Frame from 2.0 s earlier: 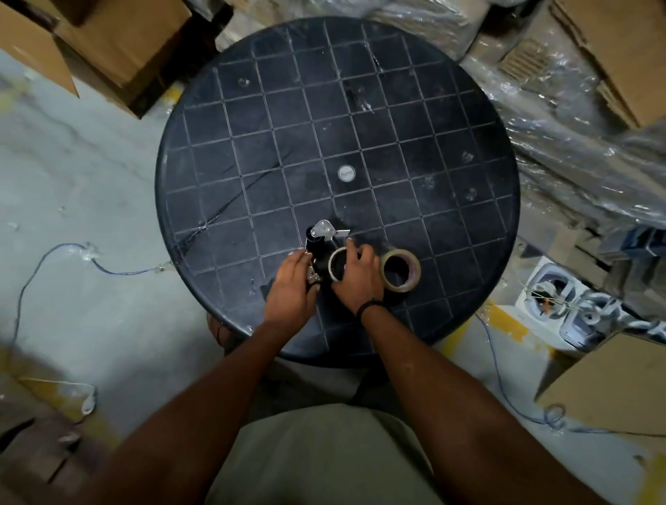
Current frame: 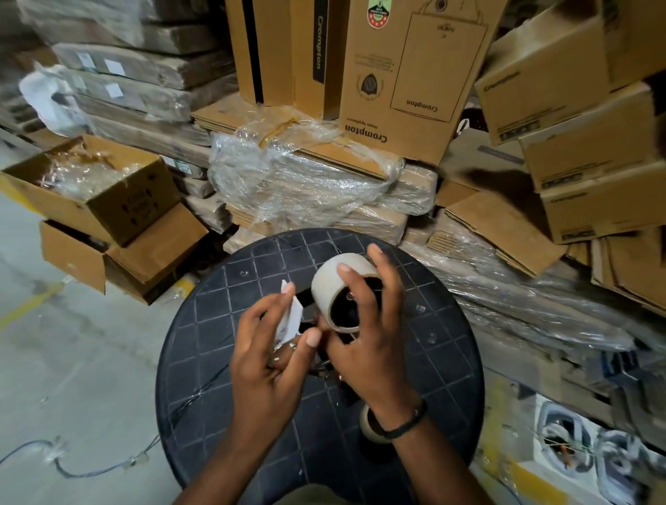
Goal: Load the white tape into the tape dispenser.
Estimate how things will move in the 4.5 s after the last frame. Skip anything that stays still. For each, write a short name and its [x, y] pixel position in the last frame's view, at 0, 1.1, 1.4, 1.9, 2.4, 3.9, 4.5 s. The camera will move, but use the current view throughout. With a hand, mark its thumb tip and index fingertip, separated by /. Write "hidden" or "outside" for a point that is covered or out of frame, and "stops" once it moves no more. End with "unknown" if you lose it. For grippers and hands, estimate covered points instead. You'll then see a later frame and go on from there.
black and metal tape dispenser: [309, 338] [329, 338] [331, 344] [309, 349] [297, 361] [289, 438] [291, 434]
white tape roll: [348, 293] [346, 303] [335, 303] [311, 312] [293, 333] [289, 406] [291, 401]
left hand: [313, 330]/[290, 284] [330, 346]/[315, 284] [316, 327]/[313, 280] [288, 339]/[290, 288] [295, 354]/[279, 314] [283, 418]/[284, 402] [278, 442]/[283, 389]
right hand: [325, 311]/[339, 260] [345, 306]/[335, 289] [340, 310]/[318, 284] [330, 316]/[323, 282] [317, 325]/[303, 305] [293, 412]/[289, 398] [299, 407]/[296, 384]

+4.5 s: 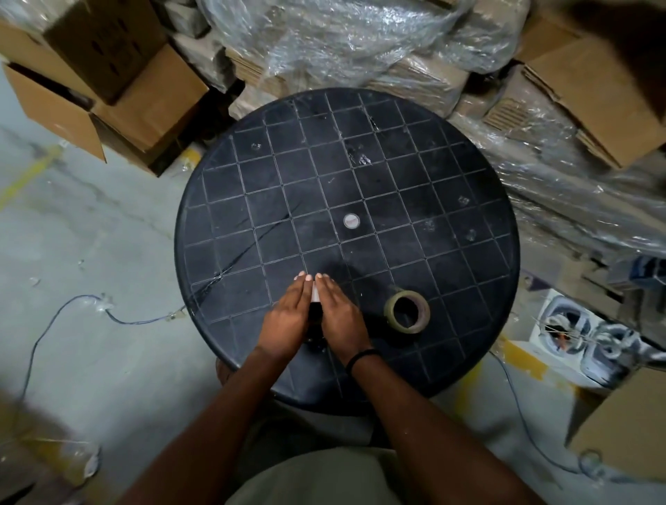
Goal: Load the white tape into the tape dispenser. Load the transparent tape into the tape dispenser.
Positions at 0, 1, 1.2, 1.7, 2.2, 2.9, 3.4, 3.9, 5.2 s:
black and metal tape dispenser: [315, 325] [329, 316] [322, 323] [327, 330] [335, 330] [336, 322] [324, 299] [316, 302] [309, 305]
white tape roll: [315, 295] [331, 286] [324, 286] [343, 289] [337, 296] [338, 291] [371, 267] [370, 270] [368, 271]
transparent tape roll: [407, 311] [407, 311] [407, 311] [407, 311] [407, 311] [407, 311] [407, 311] [407, 311] [338, 307]
left hand: [302, 329]/[307, 282] [319, 298]/[322, 270] [320, 304]/[320, 280] [332, 295]/[334, 282] [334, 296]/[328, 279] [319, 286]/[325, 275] [361, 306]/[351, 275] [327, 326]/[336, 323] [327, 300]/[326, 303]
right hand: [324, 302]/[321, 278] [342, 298]/[333, 272] [332, 297]/[327, 277] [347, 292]/[348, 290] [335, 288]/[341, 300] [338, 292]/[348, 291] [373, 272]/[375, 276] [373, 276]/[373, 287] [354, 305]/[354, 294]

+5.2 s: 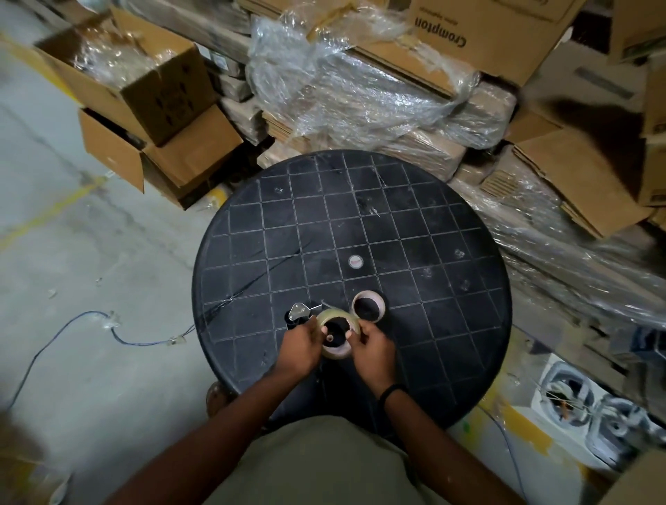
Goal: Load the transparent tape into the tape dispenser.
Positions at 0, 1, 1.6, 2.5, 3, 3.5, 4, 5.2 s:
black and metal tape dispenser: [310, 329] [301, 334] [301, 337] [297, 338] [315, 337] [317, 337] [316, 339] [319, 334]
transparent tape roll: [336, 333] [324, 331] [330, 336] [323, 338] [336, 353] stops
left hand: [326, 325]/[326, 329] [320, 346]/[320, 319] [331, 354]/[316, 322] [320, 370]/[315, 336] [305, 389]/[329, 344] [328, 401]/[327, 361] [330, 369]/[333, 339] [310, 322]/[304, 328]
right hand: [351, 334]/[352, 324] [338, 343]/[328, 321] [337, 365]/[337, 336] [330, 352]/[320, 316] [325, 379]/[339, 337] [341, 371]/[340, 339] [343, 372]/[342, 340] [344, 366]/[341, 333]

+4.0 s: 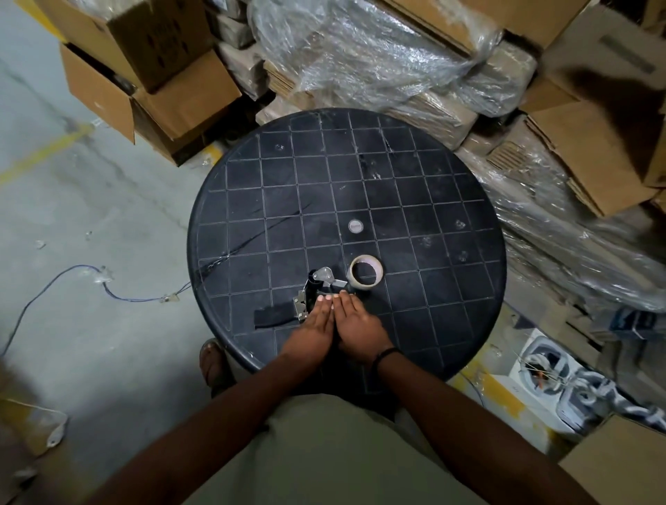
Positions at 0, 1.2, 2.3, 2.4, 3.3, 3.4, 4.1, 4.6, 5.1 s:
transparent tape roll: [334, 314] [334, 311] [336, 311] [337, 310] [340, 304] stops
left hand: [326, 328]/[331, 299] [308, 282]/[301, 288] [329, 347]/[328, 317] [329, 339]/[330, 320] [326, 345]/[331, 311] [329, 347]/[335, 311] [328, 322]/[331, 296] [328, 330]/[328, 324] [332, 328]/[329, 322]
right hand: [339, 330]/[339, 301] [339, 325]/[339, 294] [339, 326]/[350, 288] [344, 319]/[347, 288] [338, 325]/[346, 286] [340, 317]/[346, 285] [346, 309]/[342, 282] [347, 320]/[350, 318] [349, 322]/[352, 320]

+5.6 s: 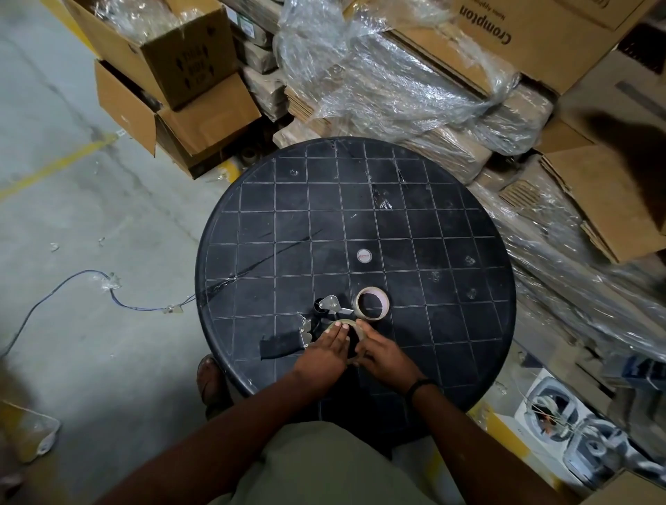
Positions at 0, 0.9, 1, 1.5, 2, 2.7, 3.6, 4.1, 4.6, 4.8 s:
black and metal tape dispenser: [316, 326] [316, 326] [316, 326] [316, 326] [322, 322] [320, 322] [347, 352] [362, 347] [357, 349] [351, 352]
transparent tape roll: [346, 338] [345, 339] [344, 339] [343, 339] [344, 339] [340, 341] [365, 361] [369, 372] [366, 372] [364, 366]
left hand: [344, 358]/[343, 331] [337, 354]/[340, 333] [340, 364]/[337, 352] [340, 356]/[343, 333] [331, 376]/[338, 352] [311, 316]/[306, 310] [357, 387]/[340, 340] [347, 388]/[363, 341] [340, 400]/[367, 346] [342, 398]/[317, 340]
right hand: [356, 359]/[359, 356] [356, 347]/[350, 318] [357, 343]/[352, 319] [355, 342]/[352, 321] [356, 345]/[354, 320] [328, 327]/[332, 324] [366, 345]/[366, 348] [370, 353]/[372, 357] [369, 353]/[368, 359] [367, 355]/[364, 354]

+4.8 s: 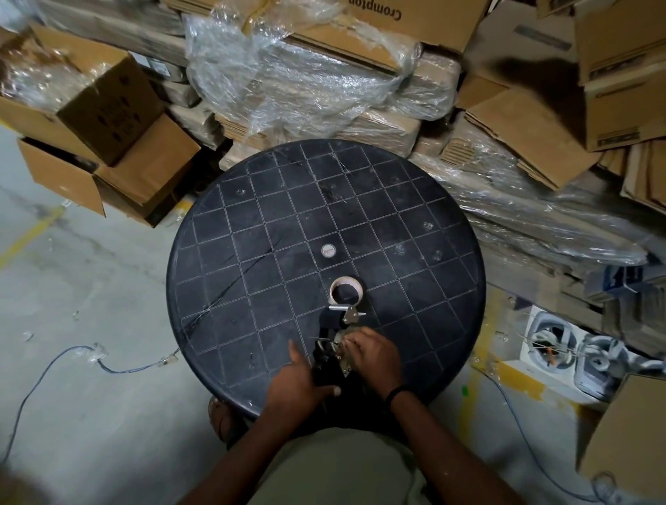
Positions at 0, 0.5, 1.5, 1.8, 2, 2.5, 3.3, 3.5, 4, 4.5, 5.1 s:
black and metal tape dispenser: [332, 344] [343, 333] [349, 325] [343, 325] [334, 328] [344, 331] [357, 335] [351, 331] [355, 331] [354, 329] [354, 338]
left hand: [334, 389]/[297, 342] [327, 367]/[317, 335] [334, 368]/[332, 359] [320, 399]/[329, 356] [321, 413]/[327, 354] [325, 386]/[328, 363] [339, 359]/[335, 366] [337, 358]/[331, 363] [338, 356]/[333, 360] [339, 355]/[333, 362] [340, 364]/[335, 371]
right hand: [348, 341]/[346, 341] [359, 338]/[352, 331] [371, 285]/[366, 288] [367, 308]/[364, 306] [357, 342]/[357, 331] [345, 340]/[347, 331] [361, 346]/[367, 350] [354, 336]/[359, 345] [356, 351]/[363, 336] [350, 332]/[352, 340] [355, 351]/[352, 355]

